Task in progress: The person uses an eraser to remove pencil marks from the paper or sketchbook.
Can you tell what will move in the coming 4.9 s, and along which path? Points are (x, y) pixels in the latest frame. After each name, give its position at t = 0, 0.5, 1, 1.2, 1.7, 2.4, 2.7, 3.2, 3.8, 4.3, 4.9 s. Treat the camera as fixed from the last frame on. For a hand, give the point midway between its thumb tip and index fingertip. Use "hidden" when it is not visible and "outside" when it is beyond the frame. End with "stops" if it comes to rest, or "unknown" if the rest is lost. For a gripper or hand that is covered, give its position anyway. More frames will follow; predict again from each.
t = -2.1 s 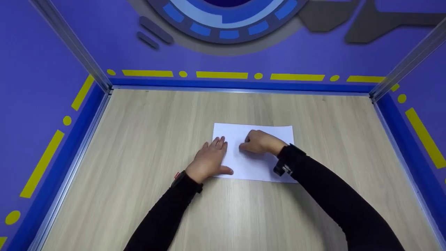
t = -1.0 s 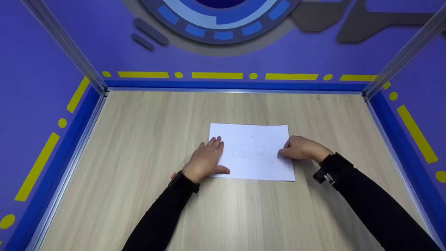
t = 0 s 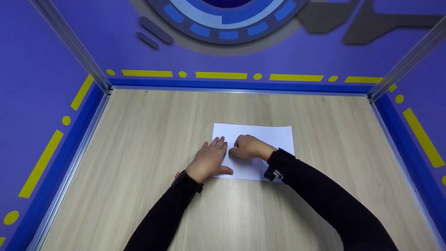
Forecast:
small white eraser: (232, 152) (243, 155) (270, 160) (281, 161) (279, 157) (233, 149) (241, 151) (271, 156) (283, 155) (240, 146) (249, 150)
right hand: (237, 157) (249, 160) (277, 164) (287, 166) (285, 161) (239, 153) (247, 156) (278, 159) (290, 159) (247, 152) (255, 153)

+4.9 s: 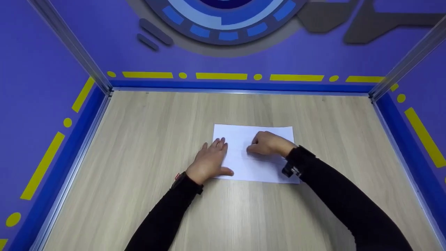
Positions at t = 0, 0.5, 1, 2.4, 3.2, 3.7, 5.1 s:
small white eraser: (249, 151) (276, 153) (280, 151) (279, 156) (242, 152) (249, 153) (238, 152)
right hand: (256, 154) (282, 159) (286, 157) (285, 160) (250, 157) (254, 160) (245, 157)

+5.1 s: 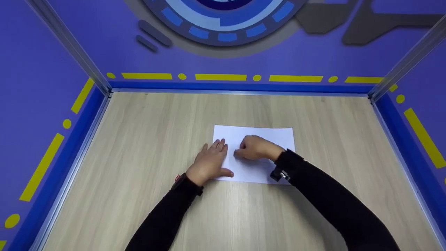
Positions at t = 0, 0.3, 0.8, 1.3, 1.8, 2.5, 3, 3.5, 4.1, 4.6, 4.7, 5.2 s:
small white eraser: (237, 153) (243, 155) (272, 157) (286, 160) (254, 145) (242, 145) (265, 145) (257, 144) (237, 147) (243, 151) (246, 152) (264, 156)
right hand: (244, 158) (248, 160) (280, 161) (293, 162) (259, 152) (249, 150) (271, 148) (263, 150) (242, 153) (251, 155) (255, 156) (272, 160)

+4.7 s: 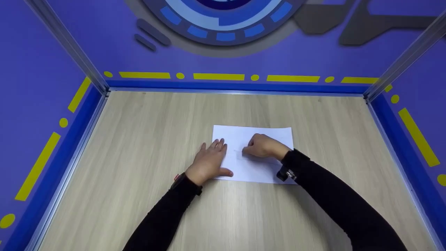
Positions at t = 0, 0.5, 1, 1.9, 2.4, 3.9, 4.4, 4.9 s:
small white eraser: (245, 151) (262, 155) (252, 150) (259, 150) (273, 152) (231, 157) (226, 157) (236, 141)
right hand: (253, 155) (270, 159) (259, 154) (266, 153) (281, 155) (239, 162) (232, 162) (243, 145)

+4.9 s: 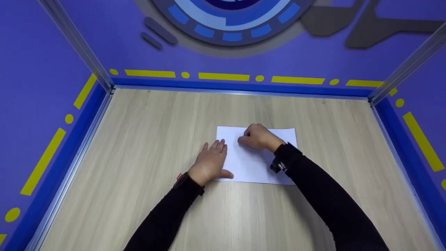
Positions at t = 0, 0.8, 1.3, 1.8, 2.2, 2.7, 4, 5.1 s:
small white eraser: (240, 141) (245, 142) (233, 154) (239, 143) (244, 138) (253, 144) (241, 154) (284, 164)
right hand: (247, 146) (251, 149) (239, 160) (245, 148) (251, 143) (260, 150) (249, 159) (291, 169)

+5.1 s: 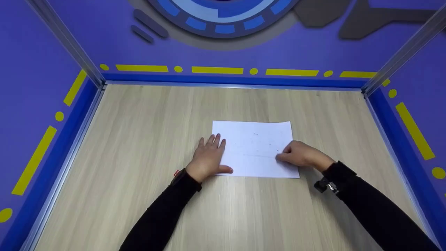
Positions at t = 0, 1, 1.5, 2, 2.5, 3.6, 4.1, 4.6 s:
small white eraser: (279, 157) (236, 153) (260, 157) (282, 159) (262, 152) (275, 153) (288, 152) (256, 153)
right hand: (286, 162) (243, 159) (267, 161) (290, 164) (268, 158) (281, 159) (293, 158) (261, 159)

